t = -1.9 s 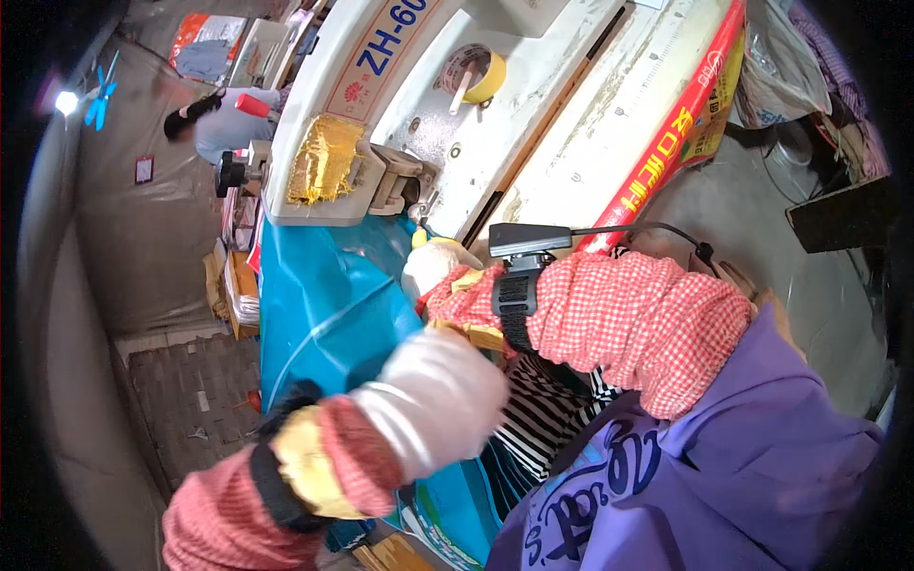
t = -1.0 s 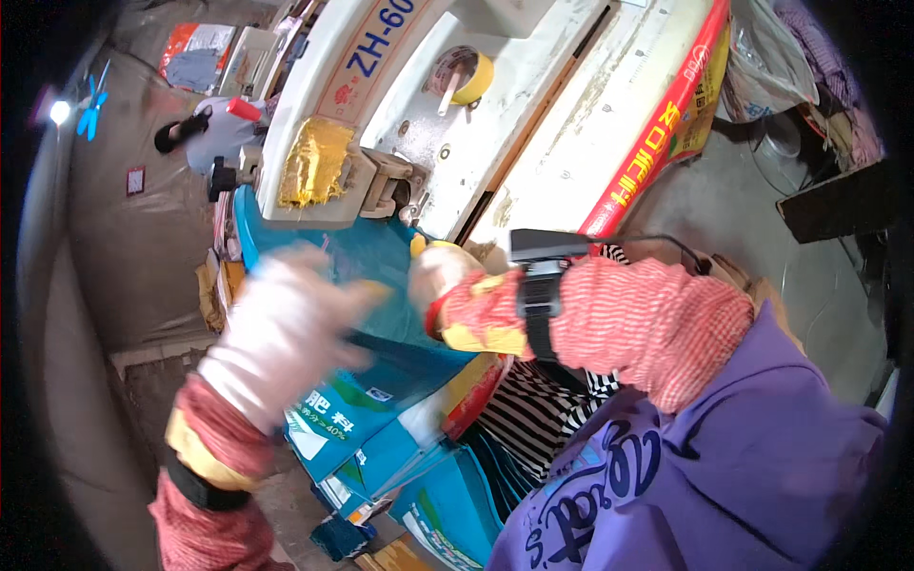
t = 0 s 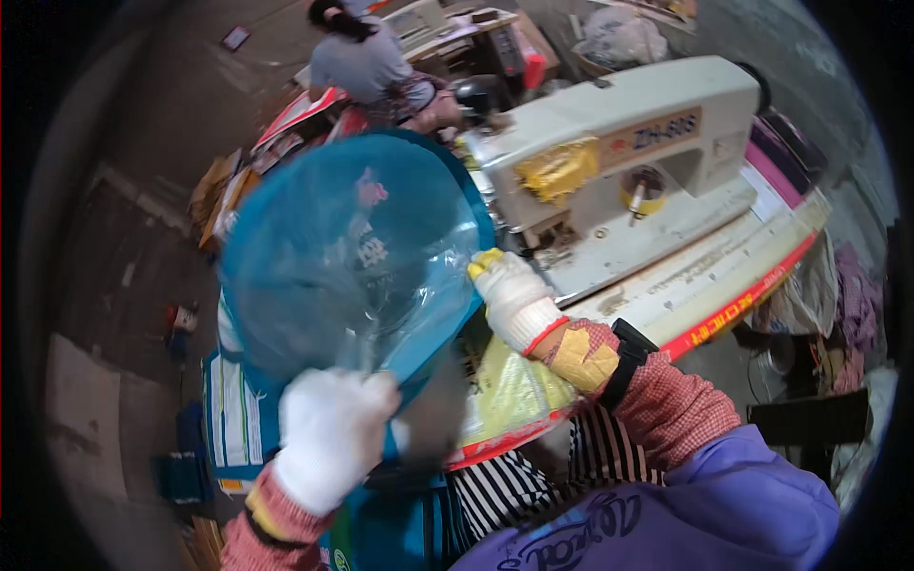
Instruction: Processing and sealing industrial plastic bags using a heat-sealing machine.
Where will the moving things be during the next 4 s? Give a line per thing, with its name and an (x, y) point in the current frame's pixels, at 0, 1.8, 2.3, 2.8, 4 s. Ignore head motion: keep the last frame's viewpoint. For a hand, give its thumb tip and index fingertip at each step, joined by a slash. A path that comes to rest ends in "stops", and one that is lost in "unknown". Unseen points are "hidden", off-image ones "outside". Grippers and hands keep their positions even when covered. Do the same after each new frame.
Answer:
teal printed plastic bag with clear liner: (350, 271) (334, 435) (307, 484) (333, 518) (348, 539)
left hand: (382, 398)/(378, 388) (245, 482)/(255, 477) outside outside (394, 536)/(390, 542)
right hand: (481, 301)/(469, 269) (480, 303)/(480, 292) (477, 391)/(458, 370) (461, 391)/(444, 375) (464, 467)/(467, 456)

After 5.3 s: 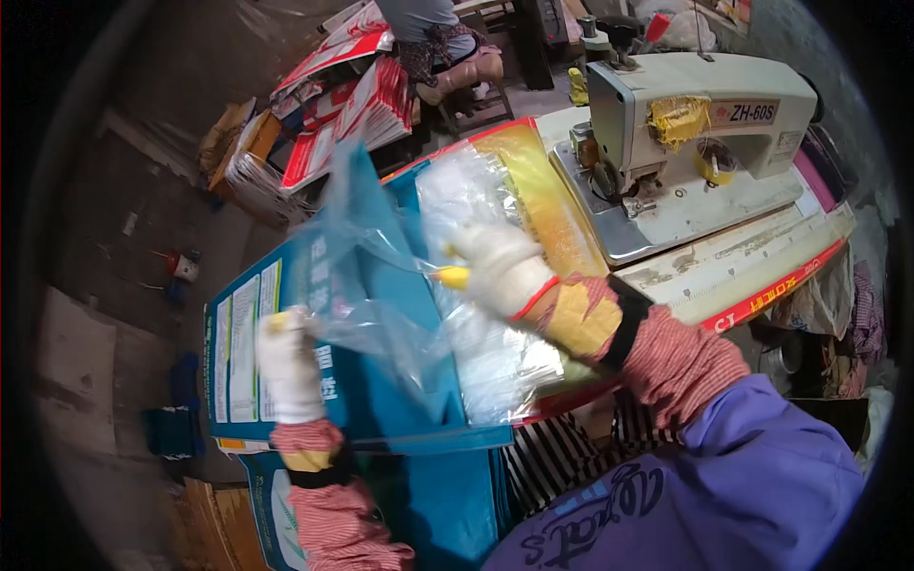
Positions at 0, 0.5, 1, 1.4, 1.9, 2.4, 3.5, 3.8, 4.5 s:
teal printed plastic bag with clear liner: (350, 335) (361, 389) (363, 378) (386, 436) (364, 340) (456, 368) (557, 375) (567, 372) (512, 310)
left hand: (288, 311)/(296, 318) (240, 392)/(244, 404) (501, 510)/(504, 506) (463, 278)/(464, 273) (368, 130)/(359, 135) (449, 53)/(442, 53) (546, 178)/(552, 167) (553, 184)/(564, 178) (533, 100)/(527, 90)
right hand: (441, 292)/(463, 264) (408, 305)/(414, 296) (406, 252)/(407, 266) (406, 397)/(392, 366) (388, 422)/(380, 384) (596, 370)/(598, 356) (682, 374)/(667, 367) (697, 377)/(687, 354) (623, 257)/(622, 280)

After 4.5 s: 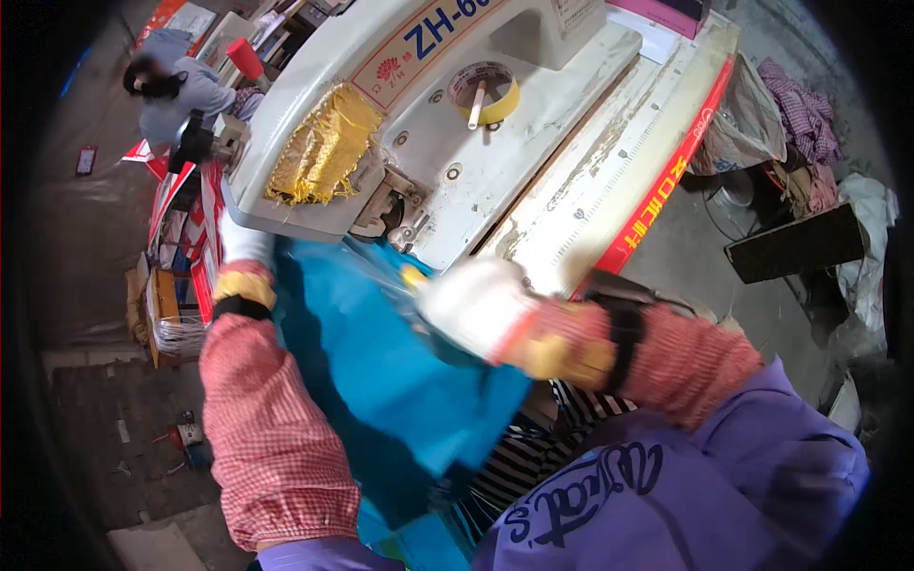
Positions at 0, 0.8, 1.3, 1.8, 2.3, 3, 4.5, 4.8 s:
teal printed plastic bag with clear liner: (386, 378) (329, 292) (364, 401) (315, 358) (290, 348) (304, 350) (275, 321) (217, 317)
left hand: (272, 185)/(264, 177) (483, 376)/(478, 358) (555, 553)/(545, 552) (454, 494)/(438, 495) (447, 497)/(425, 502) (539, 477)/(511, 486) (490, 380)/(479, 383) (370, 282)/(371, 289)
right hand: (421, 302)/(448, 310) (450, 244)/(438, 234) (447, 348)/(449, 334) (409, 315)/(406, 290) (392, 314)/(405, 302) (422, 327)/(423, 315) (420, 290)/(423, 280) (395, 313)/(376, 282)

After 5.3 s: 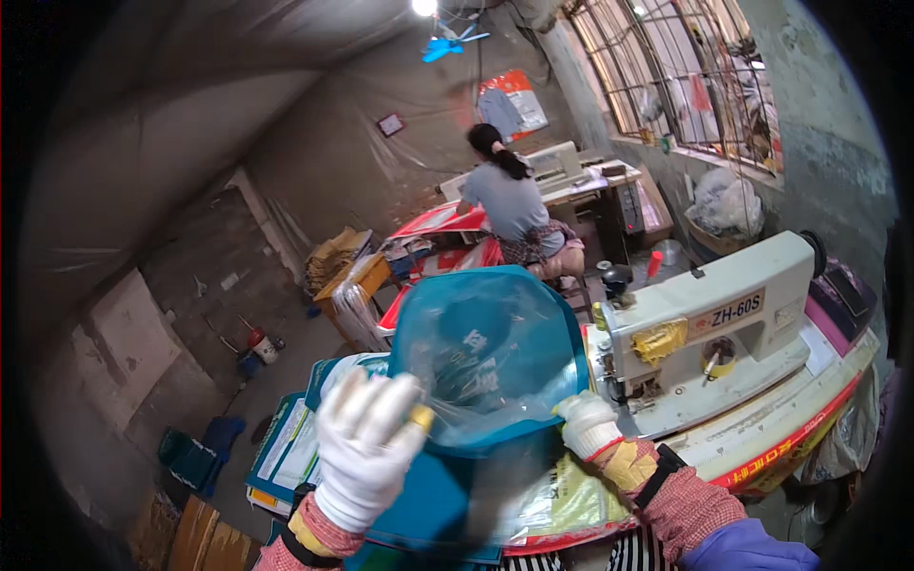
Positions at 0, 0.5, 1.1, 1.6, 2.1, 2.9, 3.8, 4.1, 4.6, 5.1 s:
teal printed plastic bag with clear liner: (478, 364) (452, 405) (374, 479) (415, 474) (395, 507) outside (416, 570) stops
teal printed plastic bag with clear liner: (400, 492) (400, 492) (400, 492) (400, 492) (400, 492) (400, 492) (400, 492) (400, 492) (383, 452) (388, 452)
left hand: (415, 433)/(425, 420) (403, 451)/(403, 442) (334, 514)/(341, 522) (392, 539)/(396, 556) outside outside (434, 541)/(429, 542) (488, 451)/(478, 445) (459, 433)/(461, 441) (455, 435)/(460, 443)
right hand: (566, 423)/(560, 407) (597, 451)/(595, 425) (521, 443)/(506, 439) (531, 373)/(529, 354) (548, 468)/(534, 448) (469, 564)/(457, 554) outside (511, 486)/(516, 478) (471, 449)/(478, 446) (474, 453)/(481, 451)

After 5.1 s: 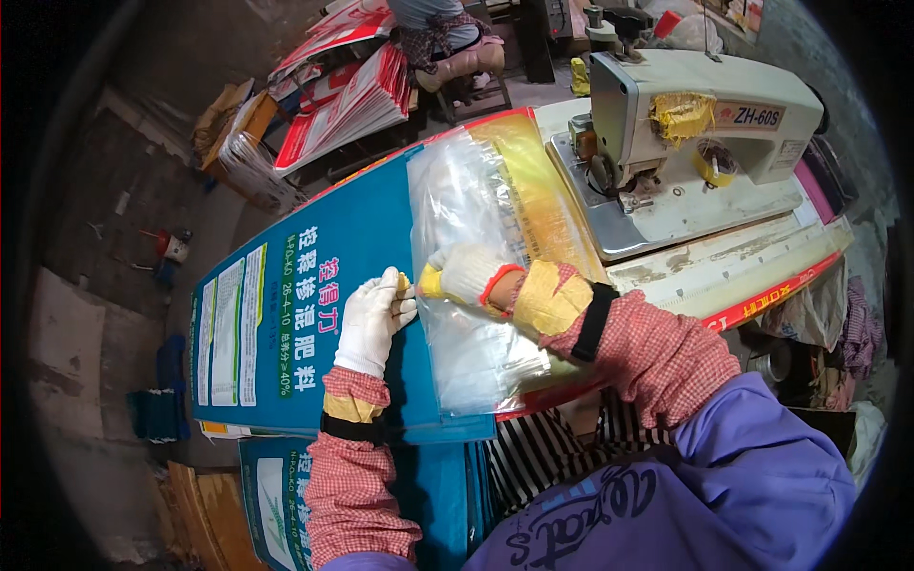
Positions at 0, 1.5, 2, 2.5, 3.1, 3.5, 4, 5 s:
teal printed plastic bag with clear liner: (307, 321) (317, 308) (329, 301) (350, 379) (377, 362) (408, 405) (445, 300) (606, 347)
left hand: (390, 269)/(399, 278) (420, 266)/(409, 264) (260, 293)/(264, 289) (317, 296)/(314, 302) (479, 459)/(485, 446) (461, 248)/(462, 238) (397, 81)/(393, 71) (487, 37)/(478, 39)
right hand: (422, 289)/(429, 283) (414, 247)/(427, 254) (426, 276)/(448, 274) (415, 490)/(421, 484) (404, 213)/(413, 224) (357, 292)/(352, 271) (468, 393)/(471, 397) (639, 302)/(629, 264)

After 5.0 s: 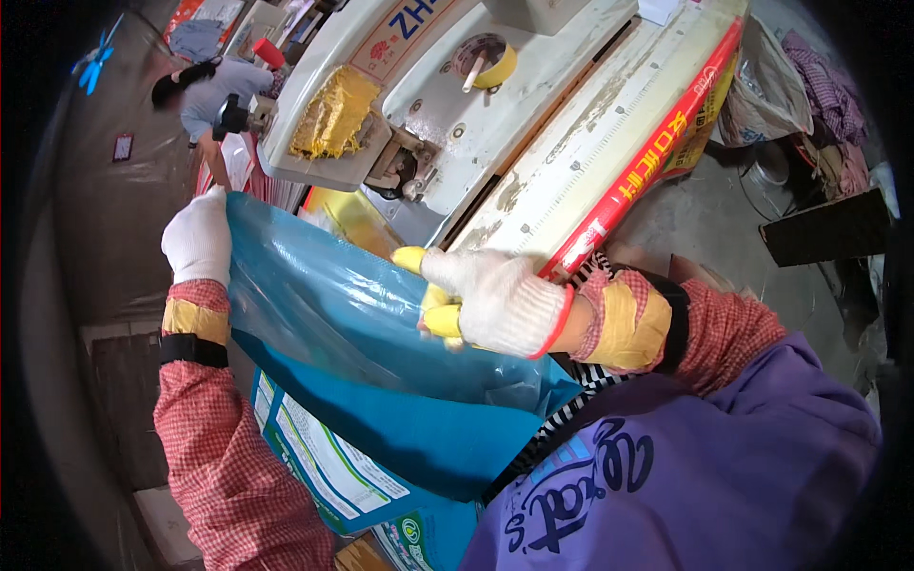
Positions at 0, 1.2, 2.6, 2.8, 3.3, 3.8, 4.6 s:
teal printed plastic bag with clear liner: (386, 385) (459, 358) (335, 229) (337, 229) (366, 225) (335, 309) (347, 325)
left hand: (213, 204)/(216, 200) (358, 209)/(364, 194) (481, 275)/(443, 225) (487, 285)/(467, 267) (377, 272)/(342, 269) (459, 476)/(444, 469) (541, 439)/(521, 428)
right hand: (428, 309)/(419, 267) (578, 322)/(570, 310) (466, 197)/(455, 179) (427, 194)/(407, 187) (421, 212)/(418, 216) (427, 276)/(420, 268) (447, 358)/(454, 351)

